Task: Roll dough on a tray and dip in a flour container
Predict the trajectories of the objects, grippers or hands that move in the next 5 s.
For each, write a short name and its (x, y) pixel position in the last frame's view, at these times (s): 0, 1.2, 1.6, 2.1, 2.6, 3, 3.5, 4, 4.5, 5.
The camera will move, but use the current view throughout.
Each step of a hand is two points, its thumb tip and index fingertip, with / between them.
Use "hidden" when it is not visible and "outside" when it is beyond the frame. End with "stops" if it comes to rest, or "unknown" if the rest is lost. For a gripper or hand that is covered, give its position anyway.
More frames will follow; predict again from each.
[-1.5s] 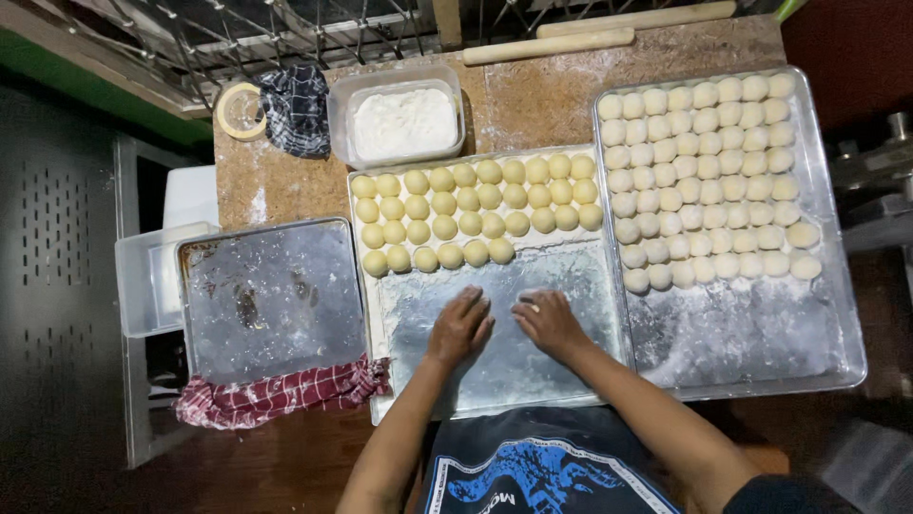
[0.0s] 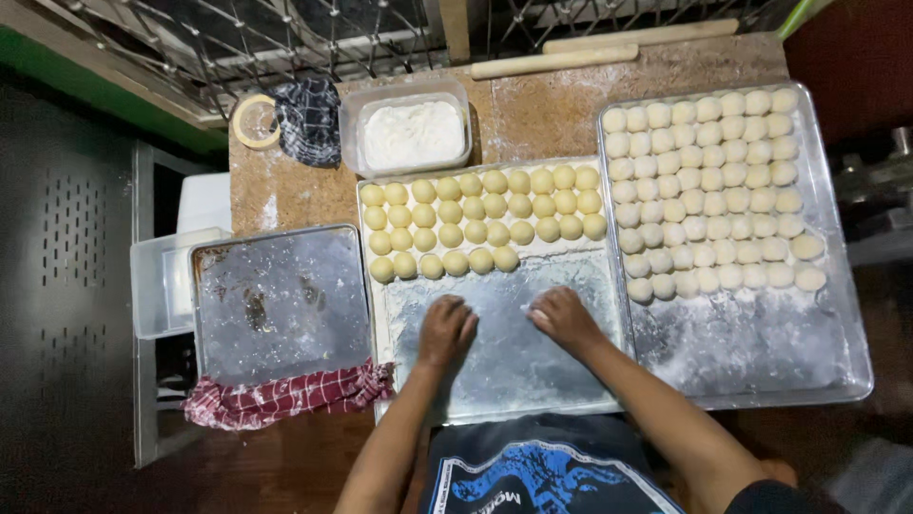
left hand: (477, 316)/(471, 309) (503, 331)/(501, 326) (497, 316)/(496, 313) (471, 336)/(466, 336) (508, 355)/(501, 354) (507, 338)/(505, 335) (477, 321)/(474, 321) (485, 355)/(480, 355) (494, 330)/(489, 332) (472, 352)/(469, 354)
right hand: (527, 314)/(533, 309) (518, 330)/(519, 323) (519, 318)/(522, 313) (548, 331)/(554, 329) (528, 351)/(531, 349) (511, 345)/(512, 341) (537, 318)/(538, 311) (534, 352)/(532, 345) (521, 336)/(523, 331) (551, 344)/(553, 346)

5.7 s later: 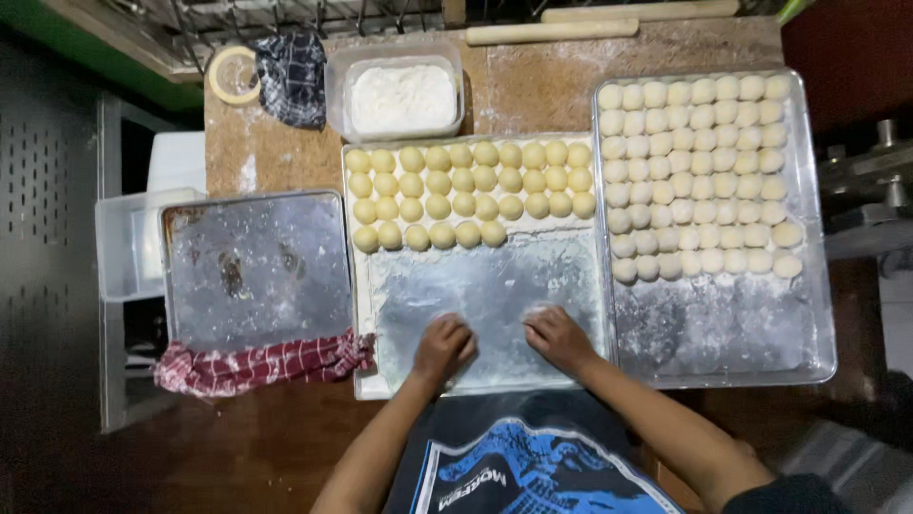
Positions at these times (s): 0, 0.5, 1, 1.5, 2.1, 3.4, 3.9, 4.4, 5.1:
dough ball: hidden hidden (463, 330) (436, 249) (407, 130) (400, 123) (396, 114) (403, 107) (588, 299)
dough ball: hidden (534, 313) (532, 324) (491, 263) (425, 132) (420, 115) (415, 117) (658, 271) (634, 296)
left hand: (475, 334)/(471, 333) (474, 302)/(474, 300) (467, 340)/(461, 325) (443, 258)/(438, 240) (408, 124)/(399, 129) (397, 129)/(399, 115) (399, 120)/(392, 111) (413, 106)/(405, 103) (596, 302)/(595, 294)
right hand: (522, 329)/(522, 323) (533, 334)/(550, 290) (535, 337)/(530, 317) (488, 278)/(484, 260) (419, 135)/(428, 125) (420, 119)/(415, 105) (413, 120)/(407, 106) (649, 273)/(666, 254) (634, 308)/(636, 290)

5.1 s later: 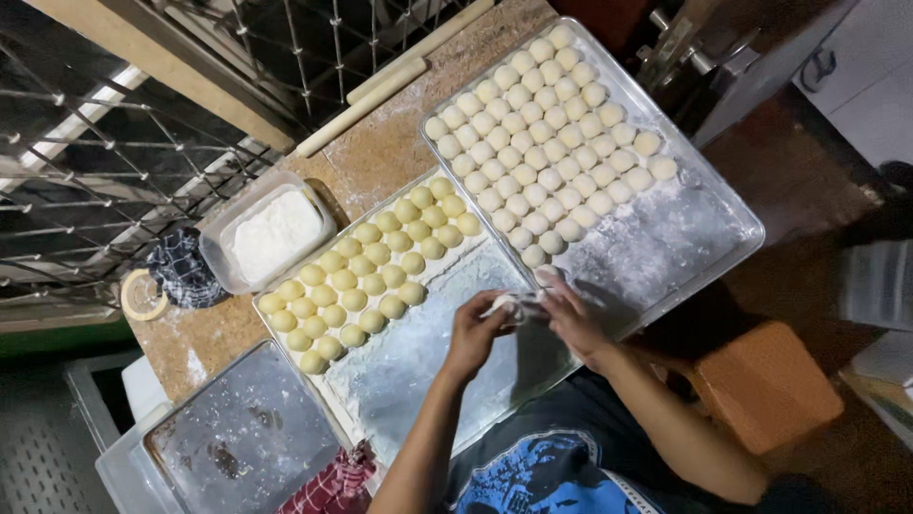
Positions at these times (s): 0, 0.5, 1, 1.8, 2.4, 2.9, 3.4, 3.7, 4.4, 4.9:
red checkered cloth: (331, 485) (331, 485) (331, 485) outside outside outside outside outside outside outside
dough ball: (506, 306) (563, 261) stops
left hand: (511, 305)/(509, 298) (453, 336)/(451, 327) (431, 372)/(432, 365) outside outside outside outside outside outside outside
right hand: (542, 293)/(545, 272) (556, 276)/(560, 257) (592, 261)/(594, 249) (324, 459)/(314, 445) (340, 503)/(337, 496) outside outside outside outside outside

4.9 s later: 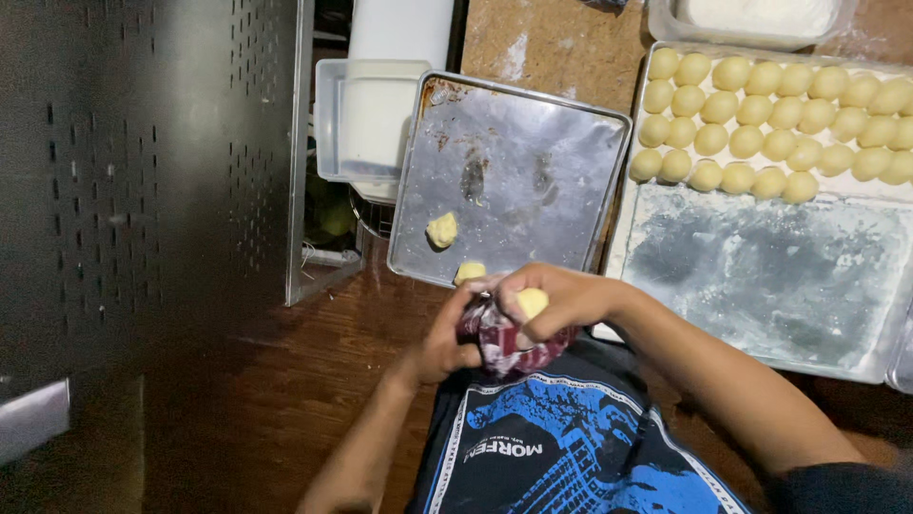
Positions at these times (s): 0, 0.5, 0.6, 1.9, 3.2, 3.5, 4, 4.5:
red checkered cloth: (506, 337) (577, 39) outside outside stops
yellow dough piece: (442, 230) (442, 230) (442, 230) (497, 217) hidden (741, 278) (745, 282) hidden
yellow dough piece: (531, 303) (735, 250) (728, 277) (736, 280) hidden (829, 297) (824, 296) hidden
left hand: (495, 373)/(504, 293) (542, 106)/(535, 66) (550, 16)/outside (480, 213)/(475, 185) (762, 282)/(767, 261) (709, 295)/(716, 282) (724, 302)/(725, 293) (751, 300)/(750, 288)
right hand: (513, 347)/(520, 323) (701, 236)/(715, 240) (697, 264)/(713, 267) (730, 283)/(738, 269) (763, 293)/(764, 283) (806, 303)/(814, 301) (789, 307)/(787, 304) (748, 307)/(753, 301)

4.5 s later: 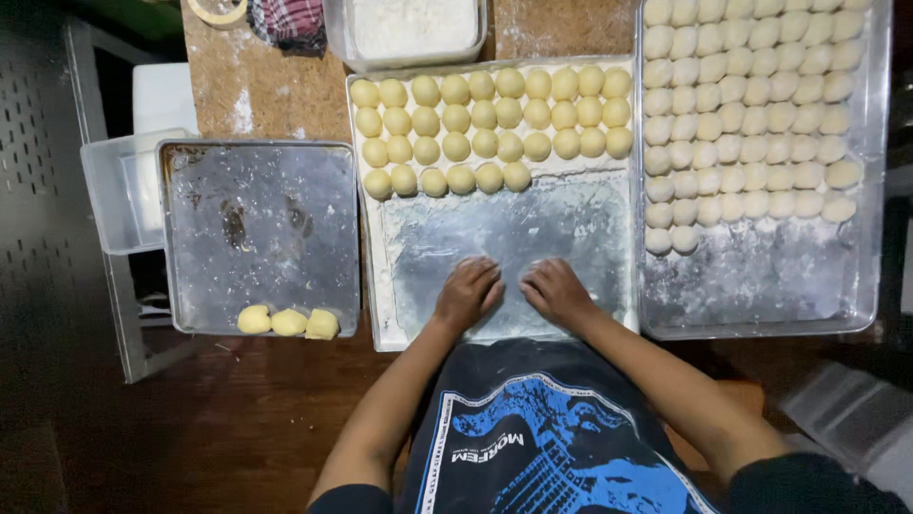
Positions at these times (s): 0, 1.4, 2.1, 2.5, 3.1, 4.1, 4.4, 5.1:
left hand: (503, 281)/(501, 271) (482, 237)/(477, 233) (507, 248)/(504, 240) (487, 250)/(484, 247) (502, 259)/(500, 253) (482, 286)/(478, 284) (470, 277)/(468, 276) (476, 279)/(471, 280)
right hand: (517, 287)/(521, 281) (535, 243)/(540, 238) (523, 255)/(524, 248) (533, 249)/(536, 245) (520, 264)/(521, 258) (542, 284)/(541, 278) (553, 277)/(558, 272) (555, 278)/(558, 277)

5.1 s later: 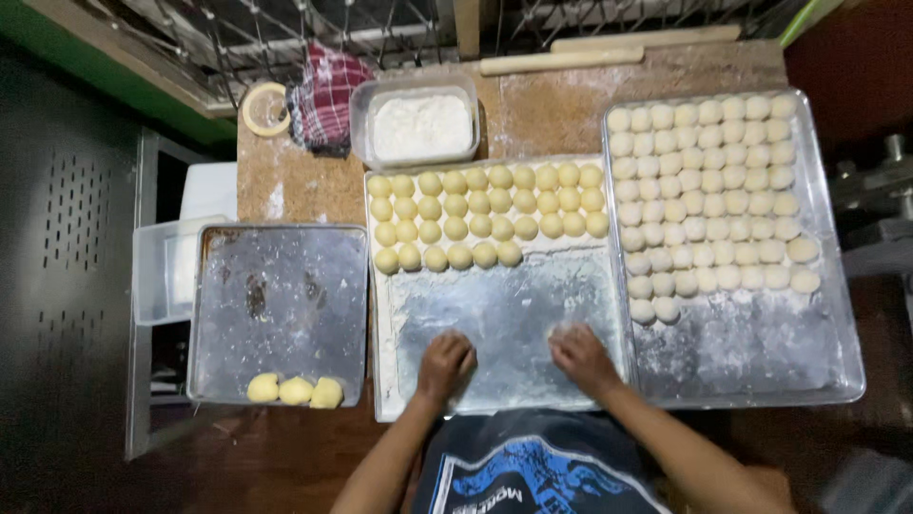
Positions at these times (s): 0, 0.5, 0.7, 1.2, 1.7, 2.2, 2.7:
yellow dough piece: hidden hidden hidden (497, 339) (476, 345) (478, 353) (413, 135)
yellow dough piece: (553, 334) (551, 335) (549, 336) (547, 337) (538, 350) (546, 367) (452, 145)
left hand: (473, 347)/(469, 348) (509, 328)/(507, 324) (480, 348)/(476, 346) (509, 339)/(504, 334) (480, 348)/(475, 333) (487, 363)/(482, 335) (423, 136)/(417, 122)
right hand: (548, 347)/(551, 345) (507, 326)/(510, 321) (536, 351)/(539, 349) (540, 356)/(549, 319) (535, 362)/(530, 343) (539, 383)/(534, 355) (441, 157)/(444, 145)

